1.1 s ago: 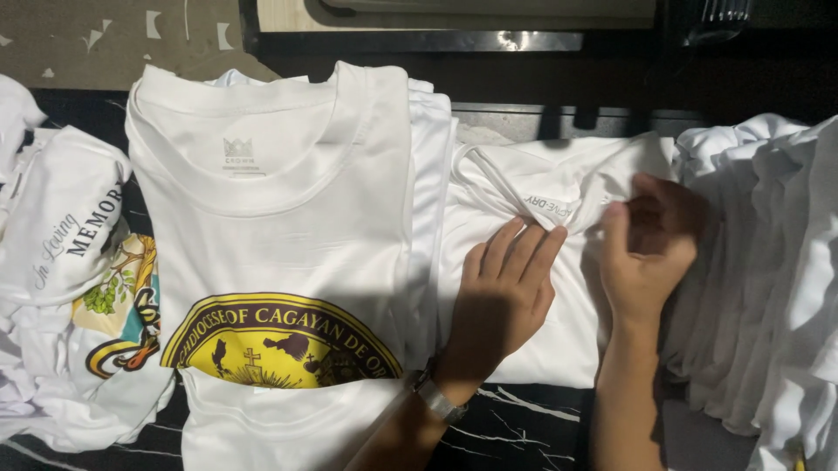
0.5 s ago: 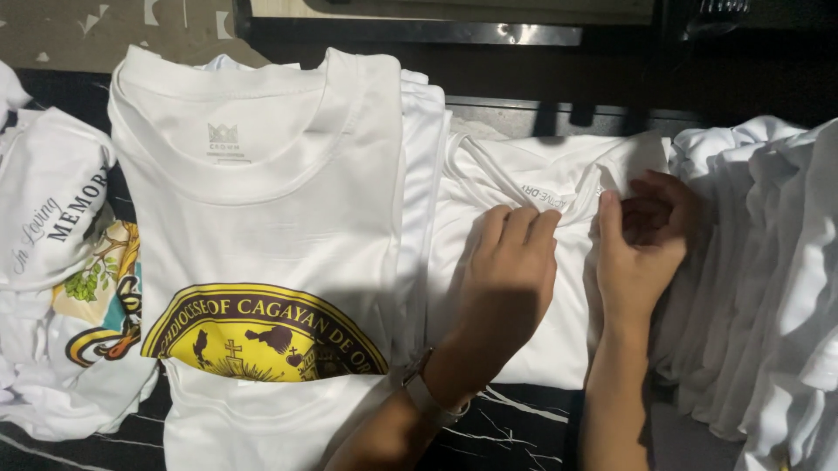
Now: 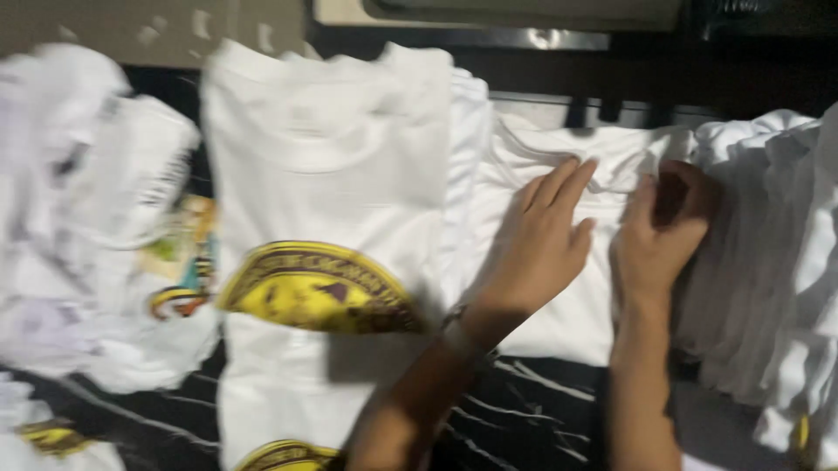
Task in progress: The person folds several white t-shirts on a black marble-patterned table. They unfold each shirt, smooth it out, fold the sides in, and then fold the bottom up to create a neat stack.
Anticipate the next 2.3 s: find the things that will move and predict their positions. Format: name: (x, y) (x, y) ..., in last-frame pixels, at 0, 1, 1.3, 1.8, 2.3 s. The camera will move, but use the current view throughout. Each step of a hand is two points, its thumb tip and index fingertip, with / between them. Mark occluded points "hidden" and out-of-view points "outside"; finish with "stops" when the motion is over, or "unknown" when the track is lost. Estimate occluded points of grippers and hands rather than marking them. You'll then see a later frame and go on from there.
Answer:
white t-shirt with 'In Loving Memory' print: (141, 170) (135, 149) (62, 275) outside outside
left hand: (580, 227)/(587, 171) (101, 250)/(39, 221) outside outside unknown
right hand: (642, 183)/(661, 176) (474, 444)/(535, 413) outside outside outside

